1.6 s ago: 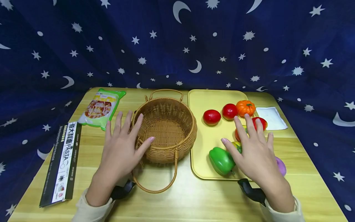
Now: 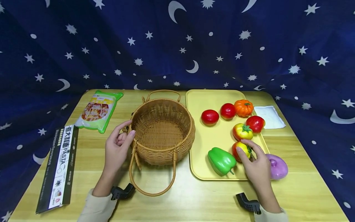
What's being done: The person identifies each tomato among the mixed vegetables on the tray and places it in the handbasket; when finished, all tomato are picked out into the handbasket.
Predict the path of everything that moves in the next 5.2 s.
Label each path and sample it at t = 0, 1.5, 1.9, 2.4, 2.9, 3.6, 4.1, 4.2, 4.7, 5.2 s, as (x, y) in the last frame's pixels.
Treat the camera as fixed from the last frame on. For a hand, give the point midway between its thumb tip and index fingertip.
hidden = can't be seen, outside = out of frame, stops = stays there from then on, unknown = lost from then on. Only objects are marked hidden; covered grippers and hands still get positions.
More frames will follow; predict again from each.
red and yellow tomato: (241, 152) (243, 147) (244, 138) (231, 134) (215, 130) (194, 126) (176, 117) (172, 115) (157, 115) (151, 120)
right hand: (245, 145) (248, 141) (250, 134) (237, 130) (220, 125) (198, 121) (178, 109) (175, 107) (157, 107) (149, 116)

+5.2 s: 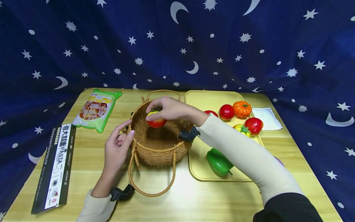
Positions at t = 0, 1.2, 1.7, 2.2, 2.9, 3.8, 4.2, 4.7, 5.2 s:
red and yellow tomato: (156, 119) (161, 137) stops
right hand: (149, 116) (145, 119) (166, 116) (222, 118) (252, 128) (256, 131) (249, 133) stops

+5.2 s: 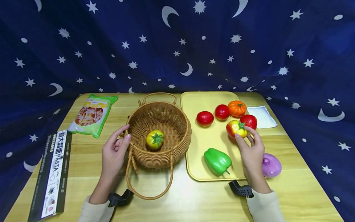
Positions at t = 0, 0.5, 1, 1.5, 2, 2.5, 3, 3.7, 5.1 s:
red and yellow tomato: (236, 129) (232, 124) (221, 120) (206, 111) (175, 105) (156, 105) (147, 121) (176, 139) (176, 139)
right hand: (246, 131) (242, 126) (231, 121) (215, 111) (181, 103) (160, 101) (150, 118) (163, 114) (264, 110)

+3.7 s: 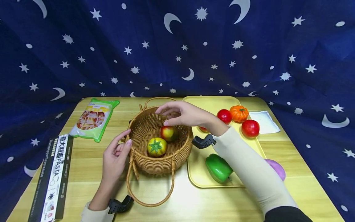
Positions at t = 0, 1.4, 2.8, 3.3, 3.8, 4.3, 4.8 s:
red and yellow tomato: (250, 128) (250, 128) (248, 129) (248, 129) (247, 121) (241, 113) (227, 111)
right hand: (164, 118) (267, 115) (256, 125) (256, 124) (255, 117) (249, 108) (233, 106)

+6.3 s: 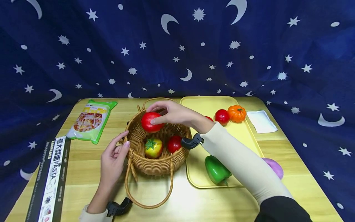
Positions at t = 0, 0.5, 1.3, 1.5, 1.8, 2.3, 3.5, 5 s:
red and yellow tomato: (152, 122) (146, 130) (142, 144) stops
right hand: (152, 118) (144, 127) (143, 124) (144, 122) (162, 114) (208, 105) (214, 119) (208, 122)

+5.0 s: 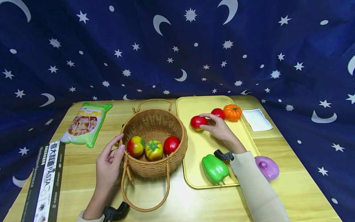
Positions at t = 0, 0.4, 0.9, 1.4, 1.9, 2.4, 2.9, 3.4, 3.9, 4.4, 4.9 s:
red and yellow tomato: (199, 123) (199, 121) (200, 119) (200, 118) (199, 118) (196, 118) (190, 121) (176, 122) (163, 123) (152, 124) (147, 126)
right hand: (204, 121) (205, 120) (206, 118) (206, 117) (205, 117) (203, 116) (197, 117) (182, 117) (168, 118) (155, 121) (149, 124)

